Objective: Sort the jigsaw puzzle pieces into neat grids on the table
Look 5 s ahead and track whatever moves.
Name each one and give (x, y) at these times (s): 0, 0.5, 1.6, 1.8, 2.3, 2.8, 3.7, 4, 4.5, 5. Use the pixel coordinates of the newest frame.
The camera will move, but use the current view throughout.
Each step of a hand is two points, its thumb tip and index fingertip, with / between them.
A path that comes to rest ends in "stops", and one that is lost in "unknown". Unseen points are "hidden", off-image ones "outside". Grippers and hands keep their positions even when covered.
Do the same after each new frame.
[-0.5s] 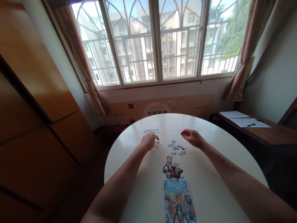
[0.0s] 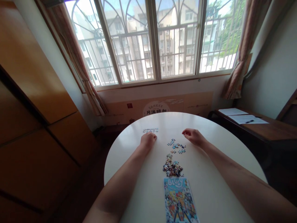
small jigsaw piece: hidden hidden hidden hidden hidden hidden (170, 155) (170, 155) (171, 155) (170, 149)
left hand: (155, 138)/(157, 139) (157, 137)/(158, 137) (158, 137)/(158, 135) (158, 137)/(158, 135) (158, 137)/(158, 135) (157, 137)/(158, 133) (168, 158)/(169, 156) (167, 156)/(167, 155) (168, 155)/(165, 154) (169, 149)/(165, 152)
right hand: (185, 135)/(182, 135) (186, 135)/(183, 135) (185, 137)/(182, 137) (185, 137)/(182, 137) (185, 137)/(182, 137) (185, 137)/(182, 137) (179, 142)/(175, 142) (174, 155)/(171, 154) (174, 154)/(173, 156) (174, 149)/(174, 150)

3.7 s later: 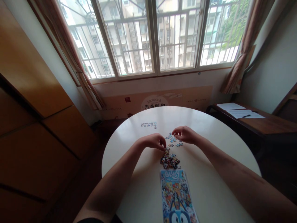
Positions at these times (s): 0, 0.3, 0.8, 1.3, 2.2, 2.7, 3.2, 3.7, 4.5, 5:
small jigsaw piece: (168, 149) (168, 149) (167, 148) (167, 142) (149, 133) (149, 133) (148, 132) (148, 131) (151, 128) (151, 128)
left hand: (165, 152)/(166, 150) (164, 150)/(164, 149) (165, 149)/(161, 148) (166, 143)/(162, 146) (148, 134)/(146, 136) (149, 132)/(147, 133) (149, 132)/(147, 133) (148, 131)/(148, 131) (150, 130)/(152, 130) (150, 131)/(153, 131)
right hand: (176, 136)/(172, 136) (170, 149)/(168, 148) (171, 148)/(170, 150) (171, 143)/(171, 144) (176, 133)/(174, 134) (178, 132)/(176, 133) (178, 132)/(177, 133) (179, 131)/(177, 132) (181, 129)/(179, 130) (181, 129)/(179, 130)

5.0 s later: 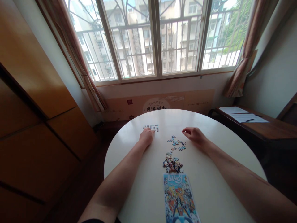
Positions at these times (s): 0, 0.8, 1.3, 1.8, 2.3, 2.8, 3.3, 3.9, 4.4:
small jigsaw piece: hidden (168, 154) (168, 154) (168, 154) (168, 152) (168, 152) (168, 151) (152, 137) (151, 136)
left hand: (152, 133)/(155, 133) (152, 134)/(155, 133) (161, 141)/(157, 143) (166, 153)/(168, 151) (169, 153)/(169, 152) (167, 152)/(167, 151) (167, 153)/(167, 151) (147, 133)/(150, 134) (150, 137)/(151, 137)
right hand: (184, 132)/(182, 133) (183, 133)/(182, 134) (175, 149)/(171, 151) (176, 149)/(173, 152) (176, 148)/(173, 149) (176, 143)/(174, 145) (185, 132)/(184, 132) stops

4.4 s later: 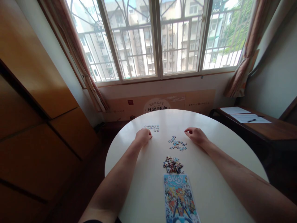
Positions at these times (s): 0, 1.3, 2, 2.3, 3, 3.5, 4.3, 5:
small jigsaw piece: hidden hidden hidden hidden (176, 158) (178, 154) (177, 146) (162, 132)
left hand: (151, 137)/(151, 137) (150, 132)/(150, 135) (151, 132)/(151, 134) (152, 132)/(151, 133) (150, 132)/(150, 131) (150, 132)/(151, 132) (169, 148)/(176, 148) (160, 132)/(161, 133)
right hand: (186, 132)/(185, 133) (185, 133)/(184, 134) (185, 134)/(184, 134) (185, 133)/(184, 133) (179, 158)/(176, 159) (182, 154)/(179, 154) (183, 155)/(183, 155) (180, 136)/(178, 136)

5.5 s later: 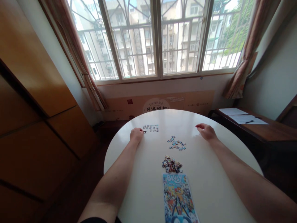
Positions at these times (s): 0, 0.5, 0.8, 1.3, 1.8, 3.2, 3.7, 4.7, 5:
small jigsaw piece: hidden hidden hidden hidden hidden (173, 159) (174, 150) (172, 142) (172, 142)
left hand: (142, 131)/(143, 132) (143, 133)/(145, 133) (146, 132)/(148, 132) (147, 132)/(148, 132) (142, 132)/(145, 129) (142, 131)/(144, 127) (144, 131)/(147, 129) (173, 141)/(171, 143) (172, 141)/(170, 143)
right hand: (199, 128)/(196, 127) (195, 130)/(191, 130) (195, 130)/(191, 130) (194, 131)/(191, 131) (194, 132)/(191, 131) (176, 162)/(173, 159) (178, 153)/(175, 151) (176, 145)/(172, 141) (176, 143)/(173, 140)

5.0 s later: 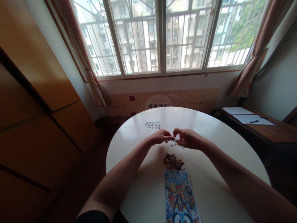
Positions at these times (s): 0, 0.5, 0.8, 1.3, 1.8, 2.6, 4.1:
small jigsaw piece: (174, 139) (143, 129) (142, 129) (144, 128) (145, 127) (146, 127) hidden
left hand: (174, 139)/(172, 141) (142, 128)/(141, 129) (139, 128)/(139, 128) (142, 128)/(144, 128) (143, 127)/(144, 126) (145, 127)/(146, 128) (151, 129)/(153, 128)
right hand: (178, 141)/(175, 137) (190, 128)/(187, 127) (194, 128)/(191, 128) (193, 130)/(190, 129) (192, 130)/(190, 130) stops

